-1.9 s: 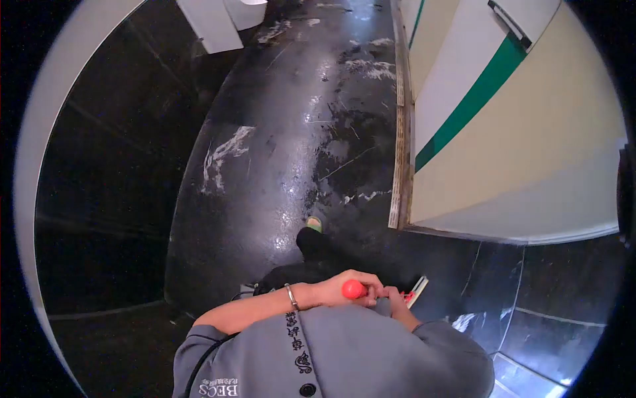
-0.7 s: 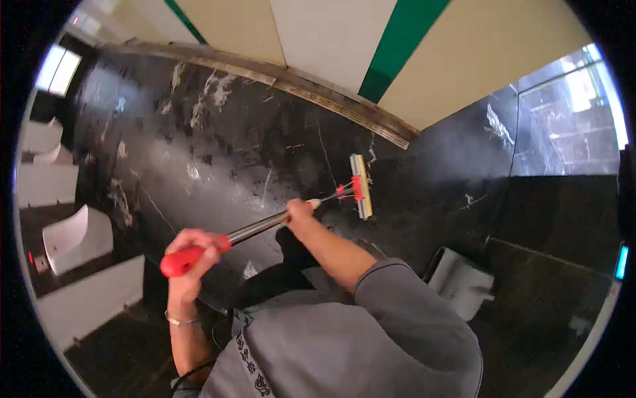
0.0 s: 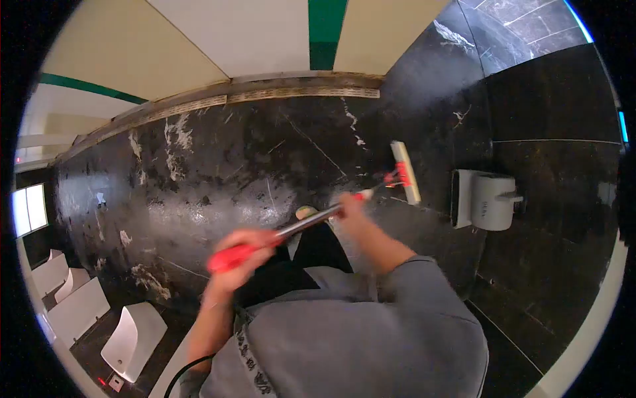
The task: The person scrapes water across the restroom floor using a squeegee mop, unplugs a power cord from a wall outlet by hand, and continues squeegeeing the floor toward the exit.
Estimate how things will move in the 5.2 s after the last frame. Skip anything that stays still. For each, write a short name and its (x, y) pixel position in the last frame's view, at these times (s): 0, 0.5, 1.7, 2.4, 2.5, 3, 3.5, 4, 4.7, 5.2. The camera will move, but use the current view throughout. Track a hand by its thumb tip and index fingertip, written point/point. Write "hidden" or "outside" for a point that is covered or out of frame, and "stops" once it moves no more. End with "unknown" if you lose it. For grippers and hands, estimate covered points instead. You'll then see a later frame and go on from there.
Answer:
red-handled sponge squeegee mop: (356, 199) (293, 220) (262, 142) (133, 225) (122, 240) (166, 245) (178, 240) (91, 249) (191, 297) (171, 280)
left hand: (269, 253)/(263, 245) (205, 260)/(205, 255) (189, 187)/(189, 178) (88, 275)/(84, 273) (80, 283)/(77, 282) (122, 296)/(120, 291) (124, 281)/(122, 275) (60, 275)/(59, 272) (140, 310)/(140, 305) (125, 293)/(125, 289)
right hand: (336, 203)/(339, 200) (288, 214)/(291, 214) (265, 138)/(269, 139) (132, 229)/(134, 232) (122, 237)/(124, 240) (186, 231)/(188, 231) (201, 230)/(205, 230) (94, 241)/(96, 242) (212, 271)/(213, 272) (200, 263)/(202, 266)

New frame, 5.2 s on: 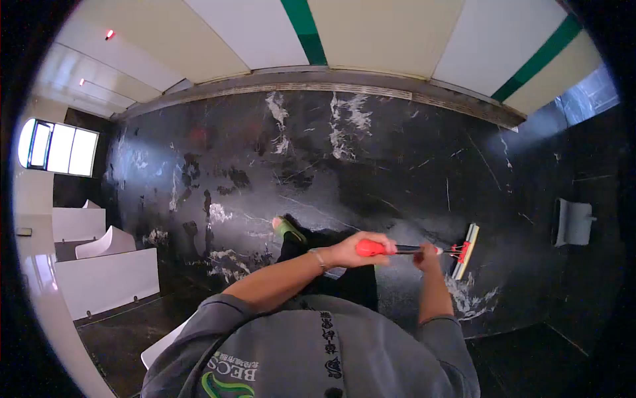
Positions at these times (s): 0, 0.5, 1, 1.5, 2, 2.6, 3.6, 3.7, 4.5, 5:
red-handled sponge squeegee mop: (427, 251) (224, 163) (154, 126) (256, 105) (169, 107) (161, 69) (166, 78) (150, 84) (105, 105) (148, 141)
left hand: (386, 263)/(389, 255) (144, 144)/(148, 136) (105, 122)/(105, 119) (186, 109)/(187, 109) (118, 103)/(116, 105) (110, 74)/(111, 76) (128, 81)/(127, 81) (115, 87)/(114, 87) (106, 97)/(106, 100) (167, 139)/(169, 148)
right hand: (420, 243)/(420, 247) (230, 165)/(232, 168) (163, 139)/(166, 141) (279, 123)/(281, 126) (177, 124)/(180, 127) (169, 91)/(172, 93) (179, 94)/(180, 94) (158, 101)/(160, 100) (81, 78)/(77, 85) (120, 127)/(120, 125)

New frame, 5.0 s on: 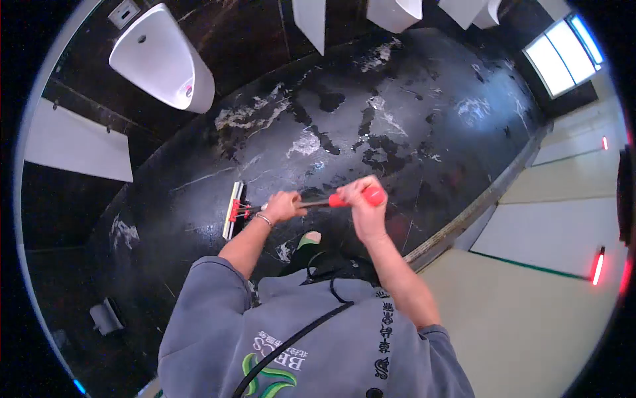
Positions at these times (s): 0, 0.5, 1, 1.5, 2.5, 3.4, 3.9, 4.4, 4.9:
red-handled sponge squeegee mop: (282, 206) (420, 203) (499, 226) (430, 128) (500, 180) (298, 60) (283, 75) (431, 102) (510, 181)
left hand: (305, 212)/(297, 203) (426, 213)/(430, 208) (501, 242)/(501, 237) (444, 149)/(444, 145) (507, 207)/(505, 204) (318, 78)/(315, 72) (300, 97)/(296, 93) (452, 126)/(452, 121) (516, 210)/(517, 207)
right hand: (347, 192)/(358, 193) (511, 214)/(516, 216) (550, 219)/(557, 222) (541, 151)/(546, 154) (566, 181)/(571, 182) (387, 25)/(393, 23) (339, 43)/(342, 39) (510, 106)/(515, 107) (569, 181)/(572, 182)

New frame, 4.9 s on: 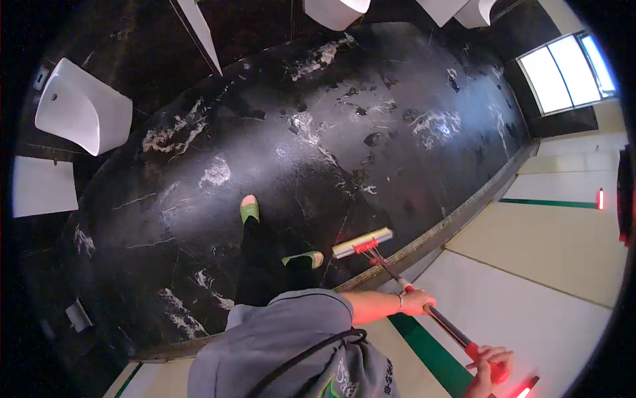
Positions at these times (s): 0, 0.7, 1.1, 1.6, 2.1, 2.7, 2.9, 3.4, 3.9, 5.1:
red-handled sponge squeegee mop: (411, 292) (285, 104) (203, 65) (340, 120) (447, 242) (396, 85) (320, 37) (333, 56) (455, 216) (372, 30)
left hand: (424, 312)/(427, 307) (325, 131)/(325, 130) (223, 89)/(221, 80) (368, 161)/(373, 152) (449, 278)/(452, 273) (415, 130)/(416, 126) (334, 70)/(337, 64) (341, 94)/(339, 93) (457, 257)/(455, 253) (368, 62)/(374, 48)
right hand: (482, 358)/(490, 359) (420, 158)/(438, 155) (232, 68)/(236, 60) (447, 171)/(459, 164) (524, 278)/(532, 274) (526, 139)/(540, 135) (395, 70)/(399, 63) (400, 81)/(408, 75) (533, 278)/(539, 276) (419, 56)/(427, 54)

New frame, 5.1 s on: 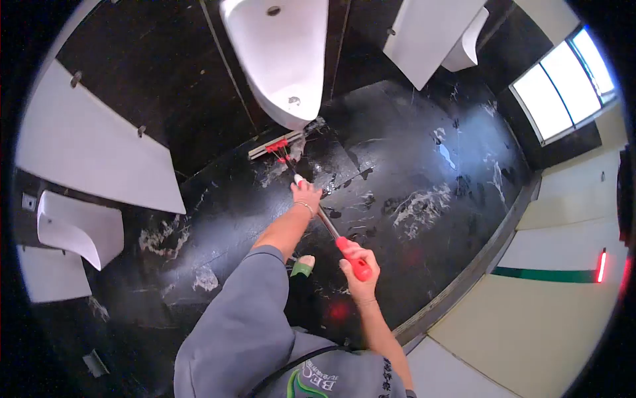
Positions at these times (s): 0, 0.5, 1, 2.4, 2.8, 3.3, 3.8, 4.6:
red-handled sponge squeegee mop: (304, 188) (394, 310) (434, 386) (424, 250) (447, 370) (469, 372) (504, 246) (507, 215)
left hand: (314, 207)/(321, 185) (401, 337)/(403, 330) outside/(431, 396) (425, 285)/(427, 283) outside/(440, 394) (454, 386)/(453, 381) (493, 273)/(495, 272) (489, 229)/(488, 218)
right hand: (342, 262)/(352, 257) (440, 391)/(452, 388) outside (461, 330)/(470, 327) outside (504, 394)/(510, 393) (551, 303)/(554, 306) (545, 230)/(546, 229)

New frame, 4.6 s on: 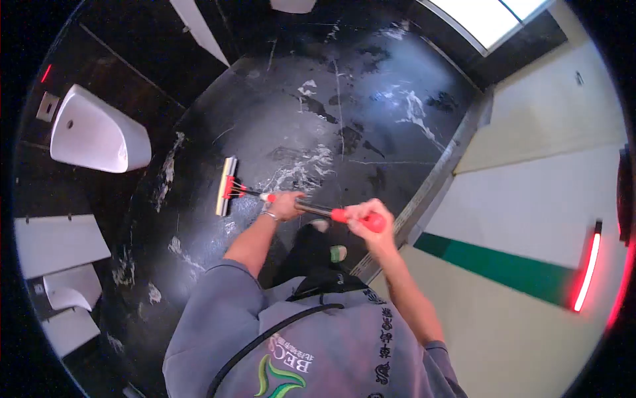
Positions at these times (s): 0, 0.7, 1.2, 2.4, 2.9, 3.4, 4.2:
red-handled sponge squeegee mop: (280, 202) (468, 195) (472, 153) (498, 128) (467, 66) (361, 35) (495, 65)
left hand: (303, 214)/(303, 197) (485, 219)/(485, 214) (485, 183)/(482, 181) (511, 154)/(510, 153) (488, 95)/(486, 93) (372, 60)/(371, 57) (513, 90)/(510, 88)
right hand: (350, 223)/(363, 218) (557, 211)/(561, 214) (554, 145)/(564, 148) (561, 118)/(566, 120) (529, 43)/(536, 43) (429, 32)/(435, 31) (536, 45)/(541, 46)

